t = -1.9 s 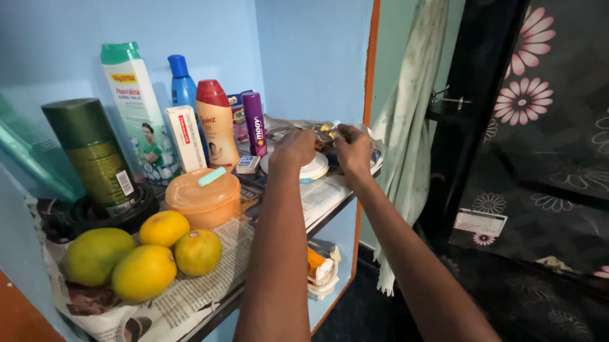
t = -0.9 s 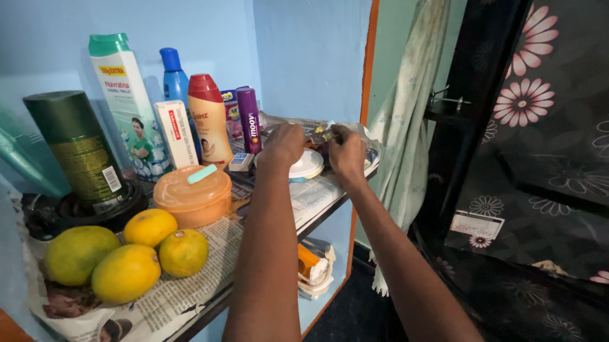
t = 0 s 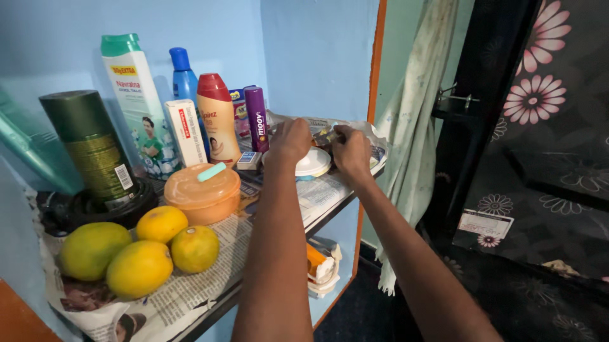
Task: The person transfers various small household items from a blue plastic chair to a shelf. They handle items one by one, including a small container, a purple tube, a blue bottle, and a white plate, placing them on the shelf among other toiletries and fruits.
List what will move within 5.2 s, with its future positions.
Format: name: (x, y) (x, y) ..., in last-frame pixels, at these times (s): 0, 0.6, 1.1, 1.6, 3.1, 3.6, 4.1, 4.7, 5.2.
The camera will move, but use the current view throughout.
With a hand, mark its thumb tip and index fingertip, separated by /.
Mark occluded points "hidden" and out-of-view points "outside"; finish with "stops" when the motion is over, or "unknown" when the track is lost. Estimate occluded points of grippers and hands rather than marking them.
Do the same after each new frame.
left hand: (301, 136)/(302, 134) (301, 133)/(301, 128) (302, 132)/(300, 125) (312, 116)/(316, 116) outside outside outside outside outside
right hand: (336, 138)/(338, 125) (328, 135)/(330, 124) (322, 123)/(328, 104) (362, 127)/(362, 117) outside outside outside outside outside

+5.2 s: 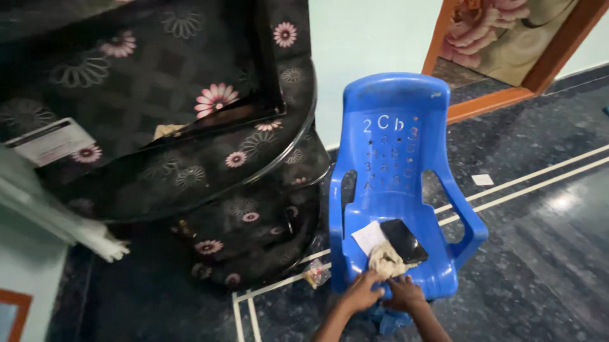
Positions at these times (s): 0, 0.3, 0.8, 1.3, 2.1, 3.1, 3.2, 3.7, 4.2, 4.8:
stained beige cloth: (386, 261) (384, 246) (298, 265) (217, 239) (52, 270) outside outside outside outside outside
left hand: (383, 291)/(384, 277) (368, 252)/(373, 240) (318, 219)/(314, 208) (205, 194)/(196, 187) outside outside outside outside outside outside
right hand: (380, 306)/(386, 275) (371, 288)/(383, 263) (338, 237)/(344, 213) (271, 187)/(272, 180) (25, 222)/(8, 186) outside outside unknown

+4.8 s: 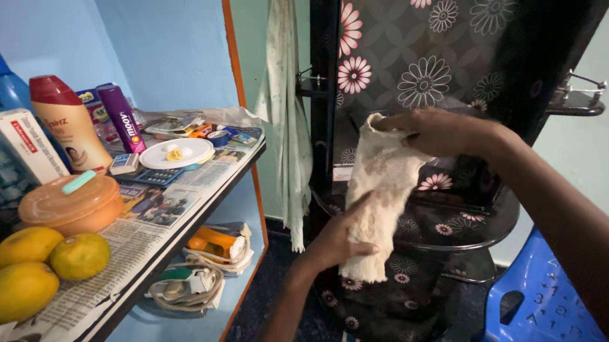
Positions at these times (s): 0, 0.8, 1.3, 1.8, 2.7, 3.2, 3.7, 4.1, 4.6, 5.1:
stained beige cloth: (379, 198) (326, 192) (337, 193) (285, 179) (155, 186) (157, 210) (131, 214) (120, 213) (141, 221) (95, 213)
round orange lidded container: (72, 203) (72, 203) (72, 203) (72, 203) (72, 203) (72, 203) (77, 197) (65, 177) (56, 171) (32, 158)
left hand: (377, 251)/(370, 192) (327, 187)/(322, 164) (330, 172)/(332, 153) (269, 161)/(262, 130) (127, 169)/(121, 145) (123, 179)/(134, 148) (94, 216)/(96, 172) (93, 189)/(90, 144) (83, 180)/(72, 131) (62, 172)/(43, 114)
right hand: (410, 144)/(371, 123) (353, 234)/(337, 212) (349, 184)/(350, 155) (299, 170)/(300, 160) (207, 162)/(220, 147) (197, 191)/(204, 173) (160, 218)/(153, 194) (141, 227)/(138, 209) (149, 199)/(118, 205) (106, 193)/(87, 186)

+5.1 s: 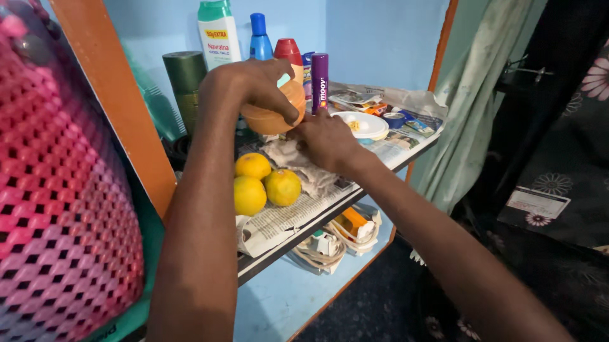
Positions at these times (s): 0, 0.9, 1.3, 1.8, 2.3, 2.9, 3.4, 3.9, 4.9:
stained beige cloth: (300, 163) (316, 184) (316, 184) (316, 184) (316, 184) hidden hidden hidden hidden
round orange lidded container: (274, 105) (311, 150) (307, 151) (307, 151) (307, 151) hidden hidden hidden hidden
left hand: (290, 122)/(287, 71) (324, 176)/(331, 116) (362, 146)/(357, 79) (447, 215)/(464, 150) outside/(563, 334) outside outside outside outside
right hand: (303, 148)/(291, 138) (357, 133)/(353, 125) (356, 136)/(355, 124) (424, 169)/(420, 163) (608, 334)/(606, 325) outside outside outside outside

